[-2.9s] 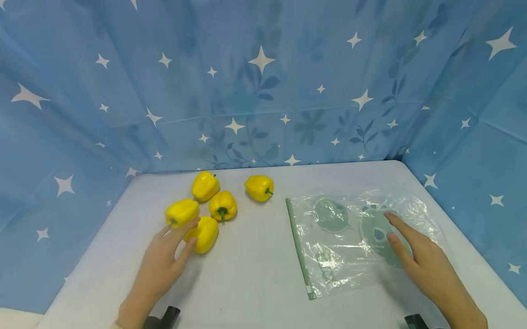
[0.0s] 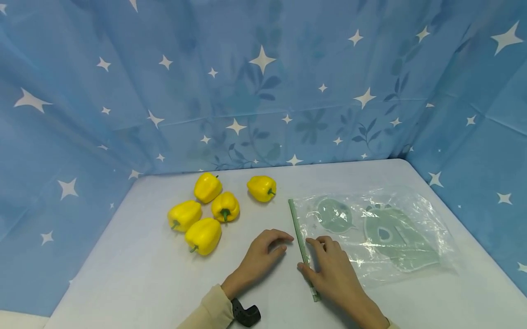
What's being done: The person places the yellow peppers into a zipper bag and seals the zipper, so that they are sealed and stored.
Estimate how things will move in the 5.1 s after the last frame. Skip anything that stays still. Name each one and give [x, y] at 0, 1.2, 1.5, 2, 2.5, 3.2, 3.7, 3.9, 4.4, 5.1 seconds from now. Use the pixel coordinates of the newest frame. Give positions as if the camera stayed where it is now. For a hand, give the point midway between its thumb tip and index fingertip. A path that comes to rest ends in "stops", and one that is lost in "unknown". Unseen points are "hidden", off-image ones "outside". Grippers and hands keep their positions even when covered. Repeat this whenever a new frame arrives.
left hand: [294, 244] [303, 229] [305, 229] [305, 232] [305, 232] [306, 234] [306, 236] [305, 235] [299, 220] [283, 196]
right hand: [307, 253] [315, 252] [318, 249] [317, 250] [324, 244] [335, 236] [333, 237] [330, 239] stops

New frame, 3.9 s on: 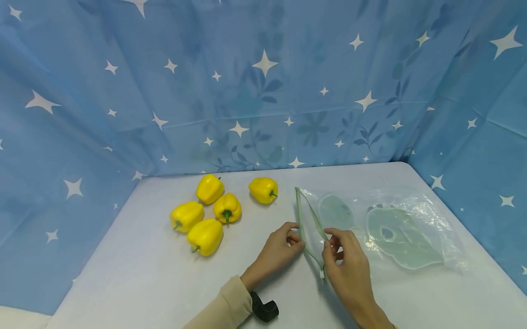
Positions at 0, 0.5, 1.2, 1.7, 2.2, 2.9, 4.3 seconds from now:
left hand: [306, 236] [300, 221] [285, 197] [277, 190] [274, 191] stops

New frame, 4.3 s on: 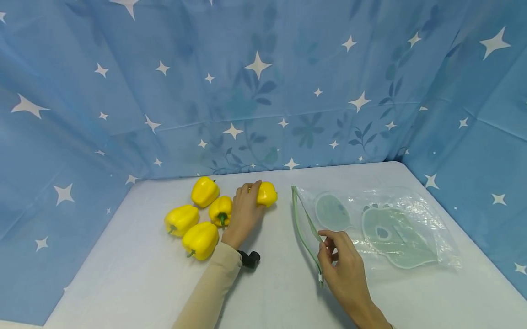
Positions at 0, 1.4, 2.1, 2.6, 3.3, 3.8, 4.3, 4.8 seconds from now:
clear zipper bag with green print: [370, 234] [370, 234] [370, 235] [370, 235] [370, 236] [372, 235] [378, 238] [381, 243]
yellow bell pepper: [263, 195] [271, 205] [276, 211] [281, 212] [287, 223] [294, 222] [300, 222] [304, 223]
left hand: [267, 194] [272, 201] [275, 207] [279, 208] [289, 218] [295, 218] [304, 221] [308, 223]

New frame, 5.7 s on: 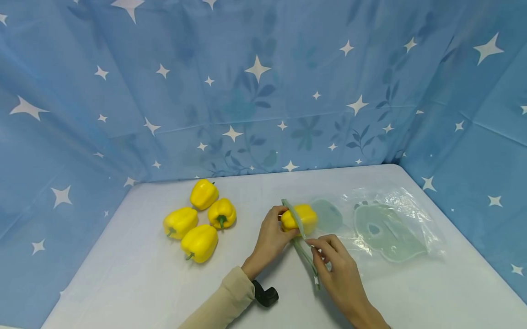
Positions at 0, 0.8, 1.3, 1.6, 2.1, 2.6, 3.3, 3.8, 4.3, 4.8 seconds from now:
yellow bell pepper: [300, 219] [308, 219] [312, 220] [314, 221] [317, 223] stops
left hand: [298, 220] [300, 221] [305, 226] [307, 229] [309, 234] [310, 238] [297, 229] [281, 221] [261, 208] [248, 207]

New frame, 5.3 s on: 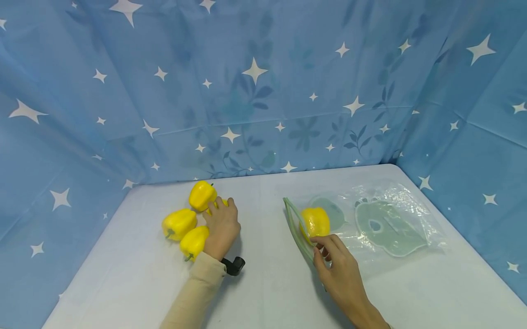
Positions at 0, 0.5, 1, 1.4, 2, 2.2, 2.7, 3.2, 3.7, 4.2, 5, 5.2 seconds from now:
yellow bell pepper: [217, 210] [218, 210] [231, 207] [240, 211] [260, 219] [269, 222] [279, 224] [287, 227] [291, 228] [297, 229] [305, 228] [306, 227]
left hand: [235, 214] [232, 214] [239, 205] [247, 206] [268, 212] [275, 216] [287, 218] [295, 222] [297, 226] [299, 227] [303, 227] [304, 226]

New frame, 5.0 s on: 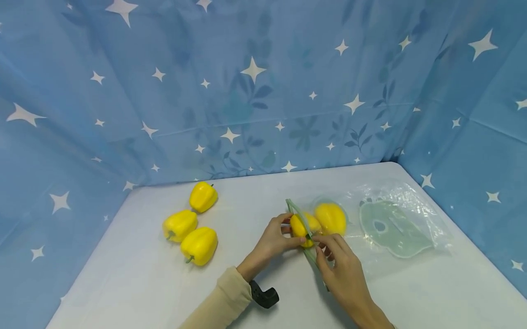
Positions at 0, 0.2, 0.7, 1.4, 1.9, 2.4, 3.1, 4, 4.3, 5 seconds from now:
yellow bell pepper: [306, 228] [307, 227] [309, 227] [312, 226] [315, 227] [320, 226] stops
left hand: [304, 227] [304, 227] [306, 226] [307, 229] [307, 232] [310, 240] [309, 242] [263, 234] [253, 230] [236, 234]

